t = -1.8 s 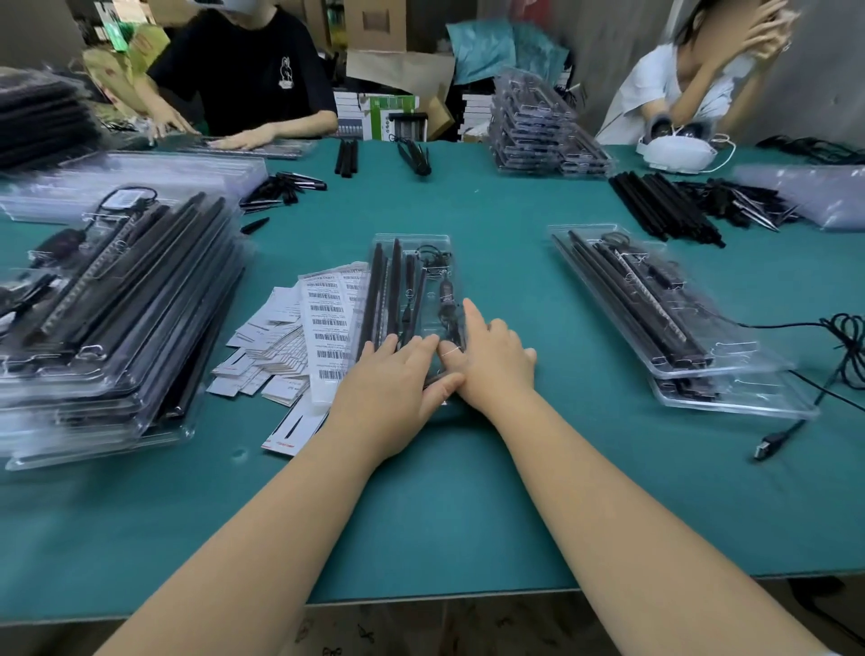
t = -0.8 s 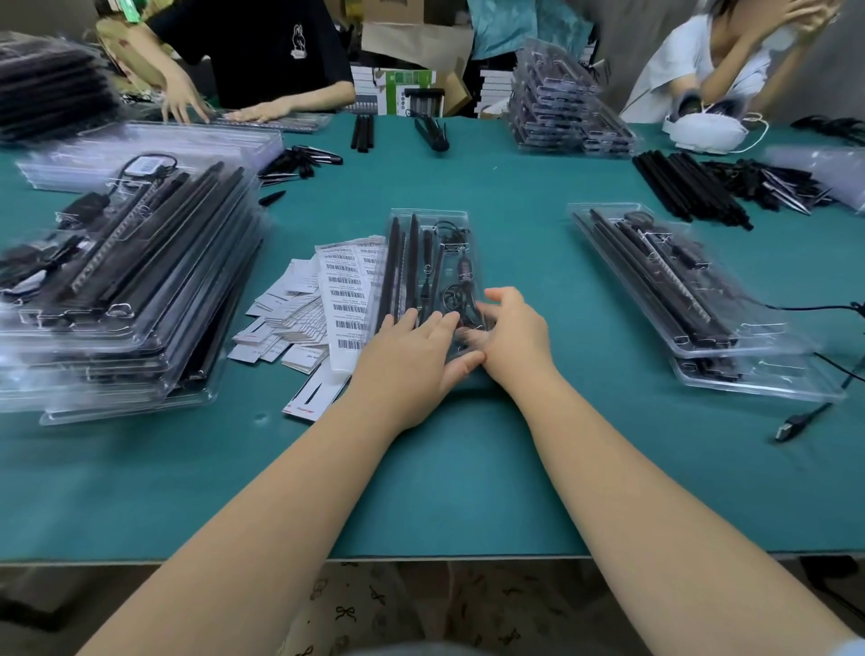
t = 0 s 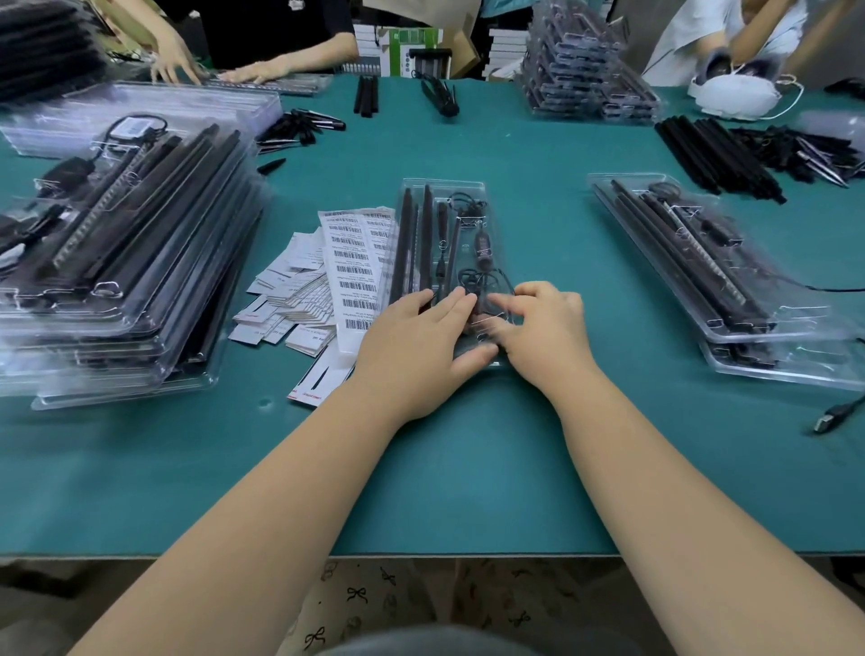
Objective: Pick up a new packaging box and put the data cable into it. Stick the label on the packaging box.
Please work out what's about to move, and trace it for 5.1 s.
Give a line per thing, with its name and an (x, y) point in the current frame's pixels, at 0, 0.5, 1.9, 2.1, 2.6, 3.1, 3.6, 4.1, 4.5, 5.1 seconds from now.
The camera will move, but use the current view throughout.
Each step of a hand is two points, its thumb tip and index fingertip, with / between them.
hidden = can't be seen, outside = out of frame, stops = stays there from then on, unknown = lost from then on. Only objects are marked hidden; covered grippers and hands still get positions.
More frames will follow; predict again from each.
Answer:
clear plastic blister package with black rods: (445, 264) (449, 263) (453, 269) (461, 259) (458, 263) (458, 263) (458, 263) (465, 262) (453, 265) (447, 266)
black USB data cable: (484, 277) (485, 284) (488, 290) (501, 281) (504, 264) (504, 264) (504, 264) (514, 276) (502, 281) (491, 283)
small white printed card: hidden hidden hidden hidden hidden (292, 266) (487, 276) (541, 262) (528, 280) (537, 272)
left hand: (491, 341)/(473, 280) (492, 345)/(473, 286) (478, 368)/(473, 319) (507, 357)/(479, 329) (307, 272)/(283, 275) (284, 236)/(279, 261) (463, 268)/(447, 282) (510, 349)/(487, 289) (510, 361)/(485, 298) (516, 367)/(488, 295)
right hand: (479, 314)/(488, 295) (528, 291)/(539, 255) (508, 299)/(501, 299) (532, 290)/(514, 288) (528, 289)/(521, 281) (532, 283)/(527, 272) (508, 244)/(479, 300) (552, 267)/(541, 280) (538, 284)/(537, 295) (544, 279)/(531, 277)

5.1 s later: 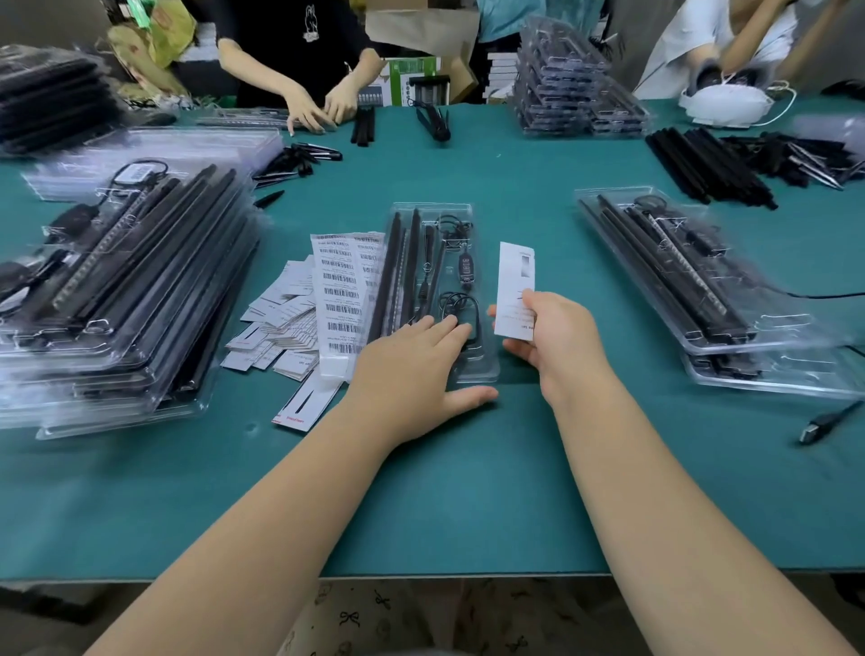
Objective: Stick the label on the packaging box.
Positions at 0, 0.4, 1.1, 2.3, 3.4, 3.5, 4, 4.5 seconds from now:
clear plastic blister package with black rods: (430, 288) (431, 288) (429, 291) (433, 291) (435, 288) (436, 288) (438, 280) (440, 269)
black USB data cable: (459, 306) (461, 307) (465, 294) (465, 275) (463, 282) (462, 283) (465, 268) (468, 257)
small white printed card: (515, 291) (511, 294) (525, 300) (468, 319) (475, 321) (476, 320) (475, 304) (479, 292)
left hand: (495, 385)/(469, 314) (495, 375)/(474, 309) (473, 329)/(456, 303) (487, 355)/(469, 317) (489, 384)/(478, 321) (484, 385)/(477, 321) (478, 359)/(464, 297) (483, 352)/(469, 297)
right hand: (522, 297)/(508, 296) (520, 298)/(505, 298) (530, 305)/(526, 305) (471, 321)/(465, 304) (489, 320)/(497, 309) (492, 320)/(507, 344) (458, 339)/(472, 368) (471, 337)/(485, 344)

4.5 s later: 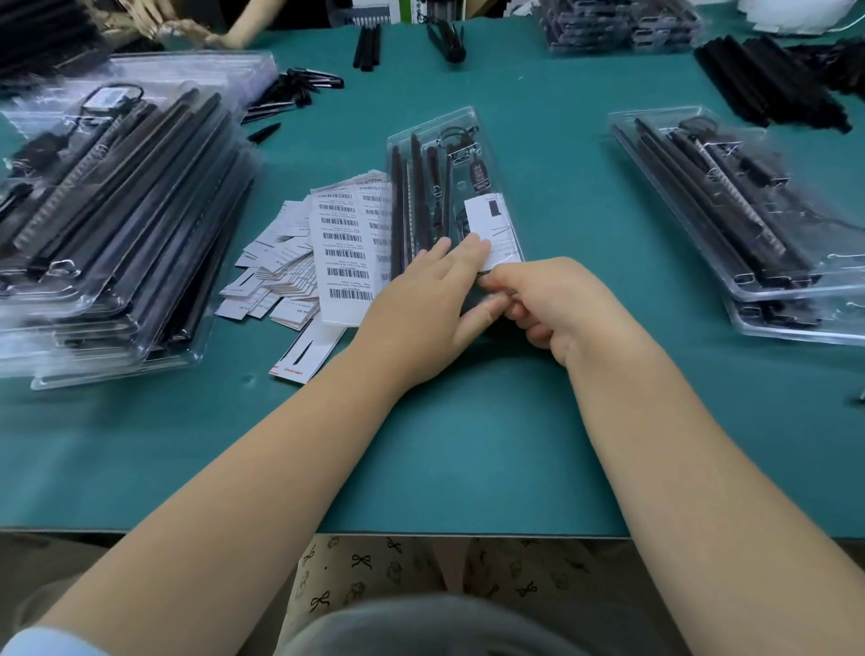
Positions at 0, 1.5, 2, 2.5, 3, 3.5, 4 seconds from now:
clear plastic blister package with black rods: (450, 206) (440, 207) (446, 230) (440, 232) (442, 228) (430, 200) (344, 129)
black USB data cable: (480, 183) (466, 178) (474, 217) (475, 220) (471, 217) (459, 171) (298, 117)
small white printed card: (493, 230) (485, 217) (498, 259) (495, 265) (493, 259) (470, 219) (269, 121)
left hand: (497, 299)/(482, 237) (441, 283)/(477, 231) (473, 327)/(480, 287) (513, 333)/(499, 268) (478, 313)/(470, 323) (458, 260)/(447, 289) (182, 148)/(213, 181)
right hand: (483, 282)/(499, 290) (484, 249)/(463, 296) (522, 266)/(525, 280) (533, 256)/(501, 239) (533, 263)/(538, 290) (523, 221)/(499, 250) (452, 226)/(449, 247)

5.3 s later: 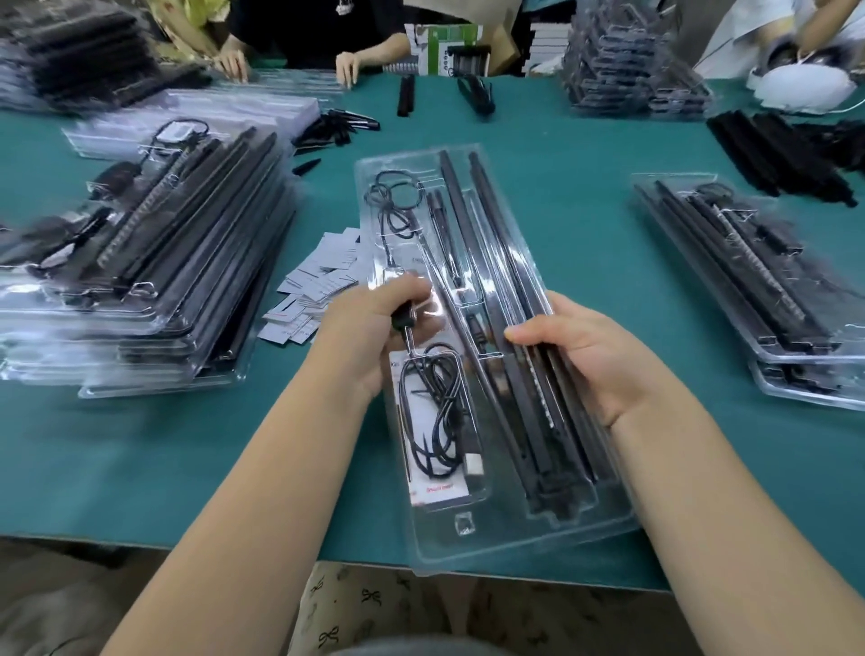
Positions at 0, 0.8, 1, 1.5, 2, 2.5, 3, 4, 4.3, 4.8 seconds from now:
clear plastic blister package with black rods: (480, 345) (499, 367) (501, 363) (529, 357) (541, 347) (525, 373) (511, 367) (561, 359) stops
black USB data cable: (432, 403) (444, 423) (451, 420) (486, 416) (507, 415) (513, 478) (504, 476) (510, 370) stops
small white printed card: (428, 430) (439, 442) (444, 441) (487, 445) (504, 433) (508, 492) (499, 489) (513, 387) stops
sheet of barcode stickers: (369, 250) (369, 250) (369, 250) (369, 250) (369, 250) (369, 250) (369, 250) (477, 230) (520, 247) (581, 218)
left hand: (430, 286)/(424, 294) (439, 279)/(459, 301) (415, 264)/(440, 292) (402, 214)/(415, 233) (435, 215)/(445, 220) (402, 214)/(403, 226) (387, 213)/(389, 228) (447, 217)/(452, 219) (482, 233)/(484, 234) (518, 295)/(534, 288)
right hand: (508, 340)/(491, 311) (508, 315)/(509, 323) (513, 317)/(515, 316) (552, 303)/(534, 301) (561, 315)/(554, 312) (544, 353)/(535, 336) (524, 363)/(524, 341) (584, 265)/(583, 276) (545, 292)/(543, 300) (596, 260)/(622, 245)

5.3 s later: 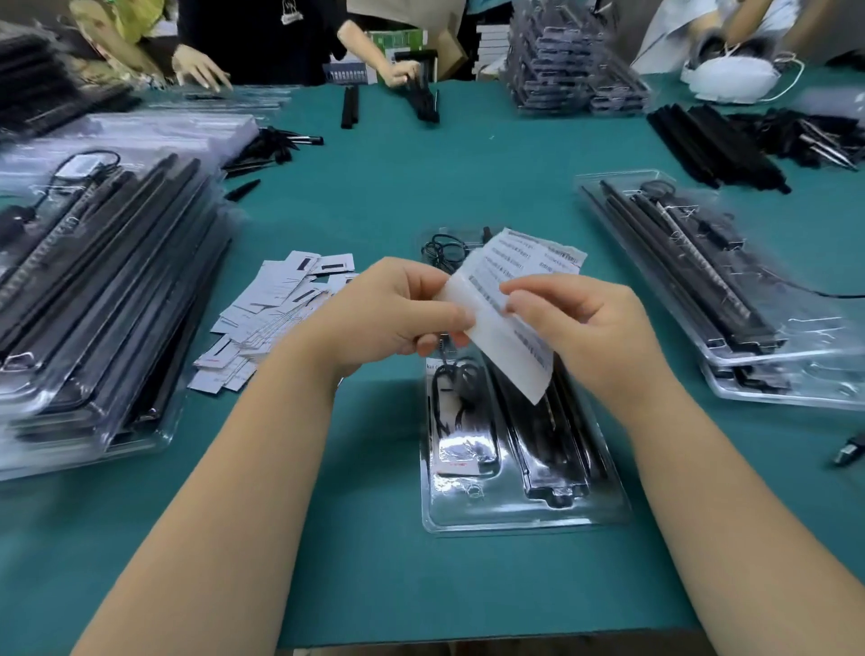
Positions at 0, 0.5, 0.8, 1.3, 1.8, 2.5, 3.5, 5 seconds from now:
black USB data cable: (458, 399) (458, 399) (458, 399) (458, 399) (458, 399) (458, 399) (458, 399) (451, 443)
small white printed card: (458, 425) (458, 425) (458, 425) (458, 425) (458, 425) (458, 425) (458, 425) (447, 466)
sheet of barcode stickers: (511, 300) (529, 315) (540, 330) (549, 334) (540, 325) (533, 328) (306, 252) (299, 292)
small barcode label: hidden hidden hidden hidden hidden (495, 315) (556, 258) (475, 270)
left hand: (471, 321)/(475, 327) (474, 346)/(496, 363) (475, 342)/(497, 355) (484, 341)/(502, 359) (489, 340)/(502, 355) (474, 321)/(479, 339) (268, 220)/(250, 258) (513, 368)/(470, 337)
right hand: (506, 294)/(502, 287) (484, 315)/(484, 318) (483, 324)/(482, 315) (490, 316)/(485, 319) (489, 317)/(485, 310) (495, 305)/(498, 314) (561, 262)/(566, 258) (473, 249)/(474, 247)

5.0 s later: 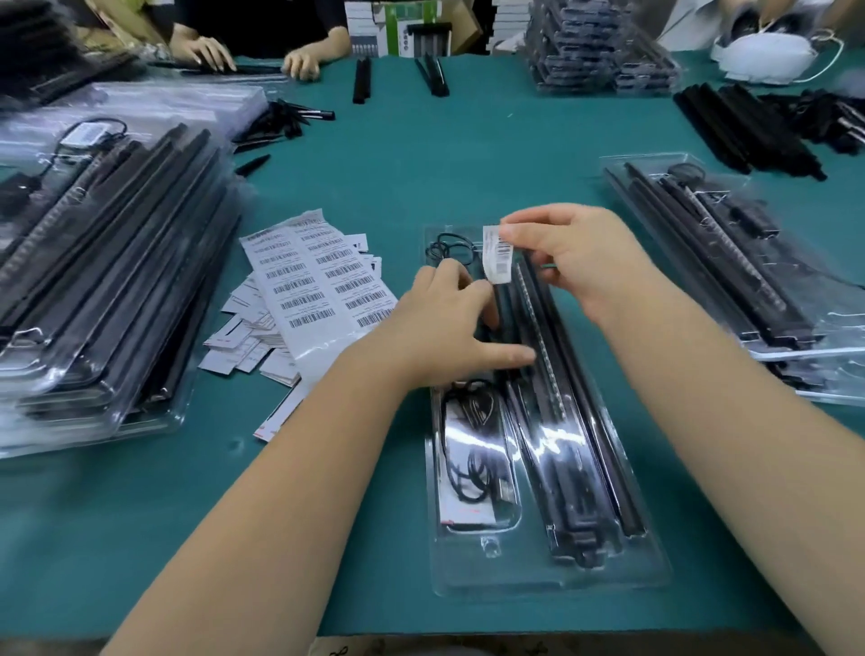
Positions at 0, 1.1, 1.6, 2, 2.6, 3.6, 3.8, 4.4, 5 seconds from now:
clear plastic blister package with black rods: (524, 399) (514, 405) (519, 406) (519, 405) (509, 402) (481, 324) (299, 270) outside (0, 220)
black USB data cable: (473, 436) (466, 440) (472, 447) (471, 444) (456, 443) (401, 345) (168, 316) outside outside
small white printed card: (464, 457) (459, 464) (465, 469) (464, 467) (447, 464) (393, 378) (169, 350) hidden hidden
small barcode label: (497, 254) (446, 257) (444, 264) (445, 261) (449, 260) (426, 150) (262, 32) outside (19, 121)
left hand: (536, 358)/(489, 325) (462, 327)/(454, 269) (461, 328)/(450, 283) (461, 329)/(430, 293) (456, 325)/(428, 289) (415, 329)/(424, 340) (248, 268)/(272, 280) outside outside
right hand: (496, 232)/(498, 230) (443, 241)/(445, 239) (429, 233)/(434, 229) (434, 270)/(437, 224) (548, 370)/(574, 308) (535, 260)/(572, 226) (400, 228)/(470, 164) outside/(119, 220) (93, 262)/(173, 233)

